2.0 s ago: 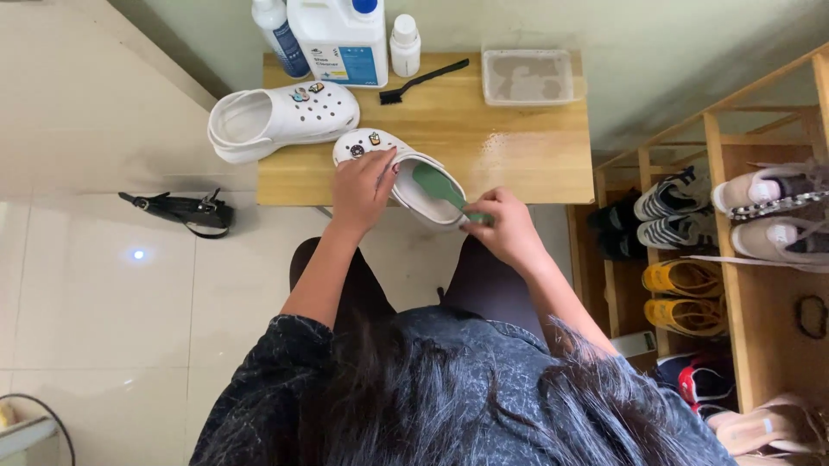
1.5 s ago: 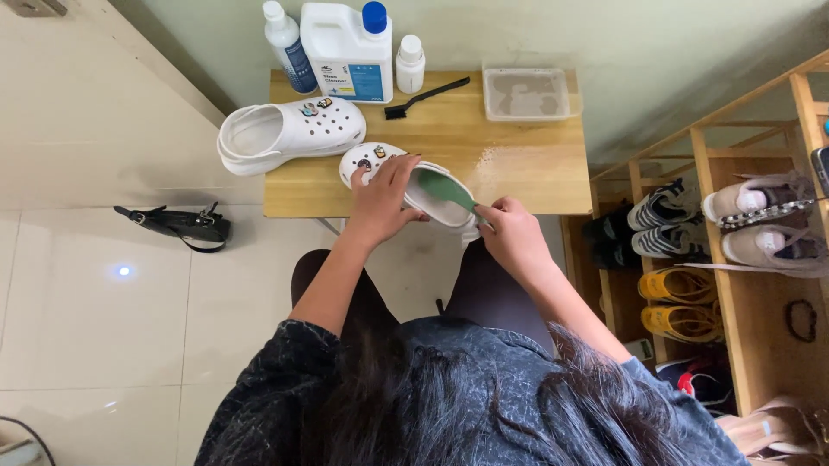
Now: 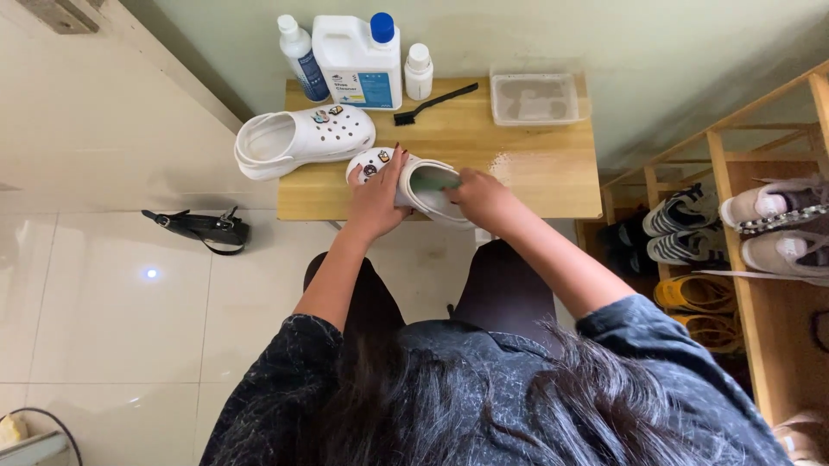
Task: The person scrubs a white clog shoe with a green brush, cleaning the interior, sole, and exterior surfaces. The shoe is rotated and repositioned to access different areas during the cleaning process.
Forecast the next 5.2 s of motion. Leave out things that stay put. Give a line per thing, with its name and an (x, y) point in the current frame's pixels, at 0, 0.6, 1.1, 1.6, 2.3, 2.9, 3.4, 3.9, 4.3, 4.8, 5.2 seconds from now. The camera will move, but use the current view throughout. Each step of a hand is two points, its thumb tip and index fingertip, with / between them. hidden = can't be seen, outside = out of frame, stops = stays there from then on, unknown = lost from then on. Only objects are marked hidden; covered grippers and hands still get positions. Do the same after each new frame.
green scrub brush: (440, 183) (426, 188) (434, 195) (454, 189) (426, 179) (445, 187) (429, 189) (430, 187) (435, 182) (429, 186) (437, 200)
right hand: (459, 199)/(454, 202) (436, 198)/(427, 199) (457, 207)/(444, 207) (481, 215)/(478, 208) (430, 194)/(434, 191) (472, 209)/(465, 204) (436, 207)/(431, 202) (430, 205)/(432, 202) (446, 194)/(445, 191) (429, 202)/(436, 202) (449, 208)/(441, 208)

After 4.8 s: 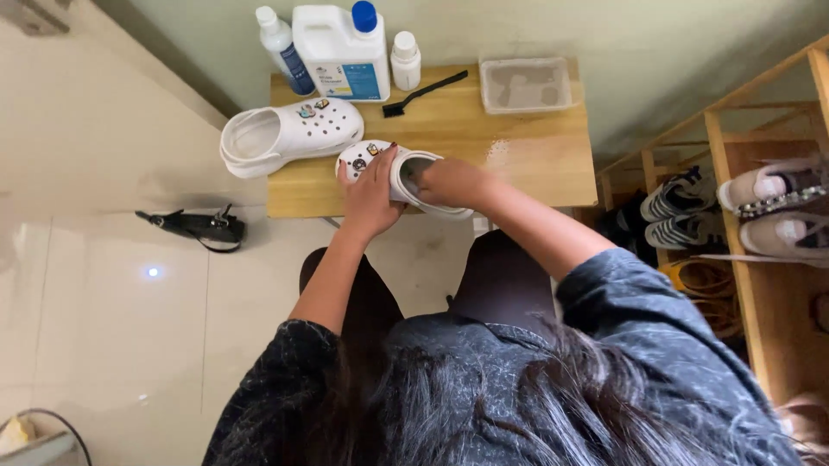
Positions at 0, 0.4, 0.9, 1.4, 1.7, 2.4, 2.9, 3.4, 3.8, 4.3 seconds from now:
green scrub brush: (418, 179) (427, 193) (421, 186) (441, 173) (414, 170) (411, 169) (414, 172) (465, 192) stops
right hand: (419, 195)/(427, 195) (439, 201)/(431, 200) (445, 204)/(443, 202) (457, 188)/(463, 182) (415, 189)/(416, 185) (407, 186)/(411, 188) (423, 190)/(425, 191) (483, 208)/(488, 206) (413, 180)/(420, 190) (488, 207)/(485, 203)

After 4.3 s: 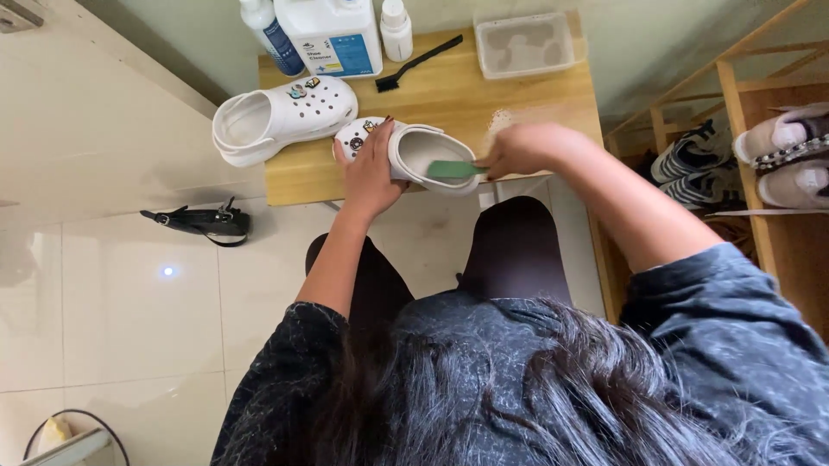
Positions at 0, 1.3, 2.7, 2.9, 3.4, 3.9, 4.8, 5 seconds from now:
green scrub brush: (461, 168) (449, 157) (470, 169) (453, 149) hidden hidden (453, 155) (462, 179)
right hand: (490, 177)/(487, 175) (469, 168)/(474, 167) (494, 177)/(492, 172) (476, 162)/(484, 157) (425, 152)/(429, 164) (411, 158)/(419, 164) (475, 171)/(468, 156) (478, 201)/(475, 191)

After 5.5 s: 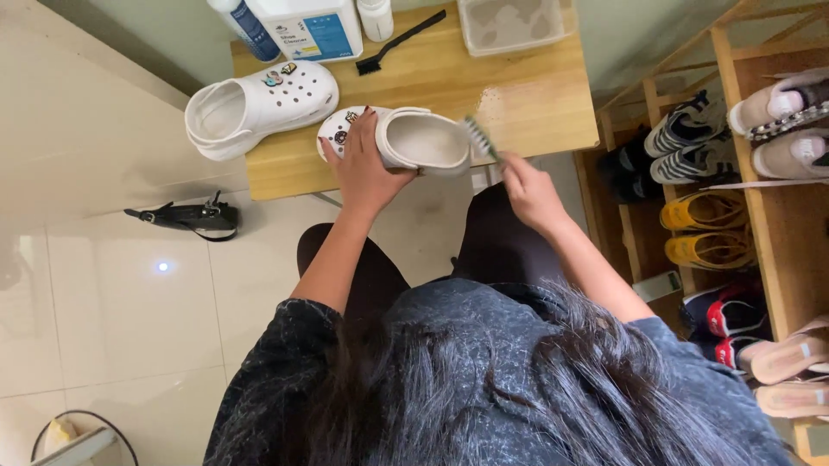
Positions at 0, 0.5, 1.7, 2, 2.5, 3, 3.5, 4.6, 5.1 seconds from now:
green scrub brush: (486, 144) (463, 140) (463, 115) (459, 128) (433, 96) (488, 120) (461, 118) (463, 135) (428, 127)
left hand: (419, 163)/(377, 114) (427, 166)/(388, 118) (418, 150)/(384, 117) (420, 146)/(385, 115) (421, 149)/(387, 117) (420, 150)/(386, 115) (416, 152)/(387, 115) (418, 157)/(387, 113) (416, 151)/(395, 123)
right hand: (505, 170)/(495, 156) (482, 166)/(478, 157) (504, 124)/(484, 109) (497, 134)/(479, 121) (465, 60)/(438, 77) (513, 133)/(505, 123) (492, 124)/(483, 118) (488, 151)/(493, 150) (458, 126)/(443, 123)

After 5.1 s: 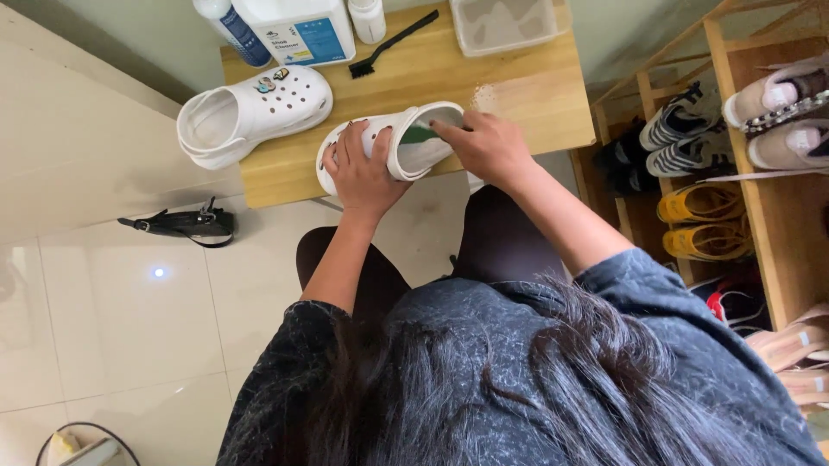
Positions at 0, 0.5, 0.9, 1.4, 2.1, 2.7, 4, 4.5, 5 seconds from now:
white clog with charms: (392, 145) (391, 144) (393, 144) (393, 143) (400, 156) (400, 157) (404, 151) (404, 162) (402, 165)
green scrub brush: (424, 132) (462, 143) (447, 165) (470, 118) (438, 193) (464, 184) (467, 146) (492, 132) (458, 142)
left hand: (412, 157)/(390, 129) (413, 157)/(385, 124) (414, 155)/(389, 131) (410, 152)/(389, 133) (408, 157)/(398, 150) (394, 165)/(402, 142) (410, 163)/(410, 144) (407, 176)/(414, 167) (409, 178)/(416, 168)
right hand: (453, 131)/(438, 128) (482, 165)/(478, 163) (473, 183)/(465, 175) (514, 128)/(477, 111) (455, 213)/(446, 199) (480, 207)/(477, 185) (475, 180)/(476, 154) (507, 162)/(504, 142) (477, 168)/(472, 151)

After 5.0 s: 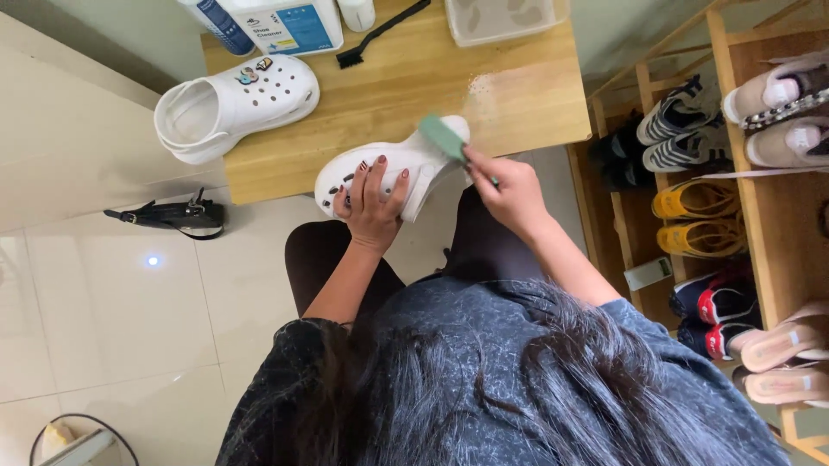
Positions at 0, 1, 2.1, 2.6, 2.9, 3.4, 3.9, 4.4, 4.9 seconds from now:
white clog with charms: (392, 168) (394, 164) (396, 164) (395, 164) (395, 165) (387, 145) (376, 129) (371, 124) (380, 128)
green scrub brush: (451, 144) outside (513, 5) (516, 13) (524, 9) (527, 12) (520, 18) (513, 22) (508, 26)
left hand: (400, 181)/(407, 173) (400, 172)/(400, 169) (403, 172)/(401, 168) (400, 175)/(405, 164) (400, 174)/(404, 162) (405, 180)/(374, 120) (395, 120)/(341, 99) (378, 98)/(334, 103) (388, 112)/(341, 115)
right hand: (470, 171)/(465, 154) (545, 21)/(541, 30) (521, 47)/(520, 42) (517, 57)/(517, 43) (523, 54)/(524, 35) (528, 52)/(526, 36) (520, 67)/(526, 22) (521, 75)/(515, 37) (513, 66)/(513, 33)

